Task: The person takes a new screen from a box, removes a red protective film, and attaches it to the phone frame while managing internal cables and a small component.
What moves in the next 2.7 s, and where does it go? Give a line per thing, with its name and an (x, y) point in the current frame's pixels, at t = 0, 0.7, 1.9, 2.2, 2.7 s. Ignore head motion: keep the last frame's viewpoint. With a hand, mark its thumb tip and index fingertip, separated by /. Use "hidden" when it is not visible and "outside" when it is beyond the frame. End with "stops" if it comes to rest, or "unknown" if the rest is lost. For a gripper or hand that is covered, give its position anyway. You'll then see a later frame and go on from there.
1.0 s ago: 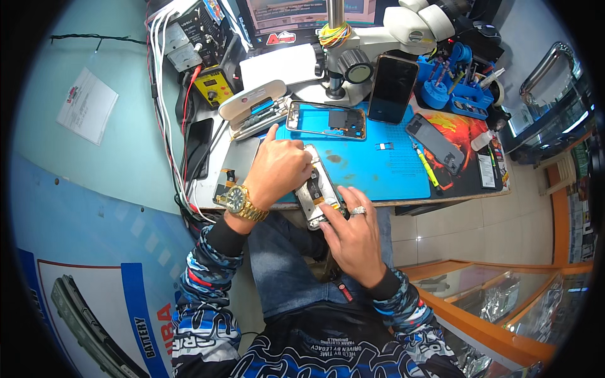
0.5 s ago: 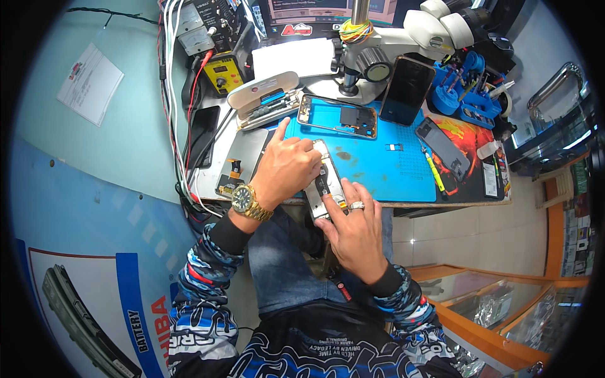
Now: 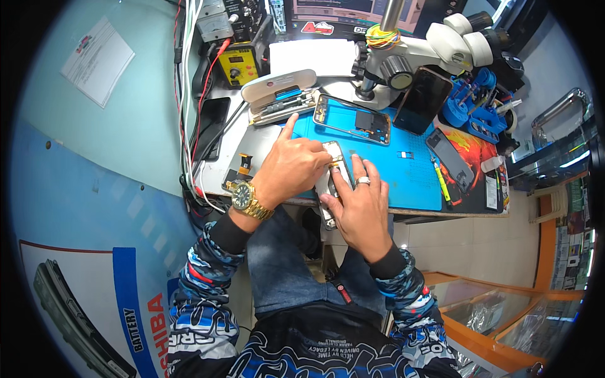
right hand: (325, 198)/(338, 170) (331, 188)/(339, 164) (479, 177)/(485, 174) (481, 190)/(494, 182) (486, 192)/(503, 176)

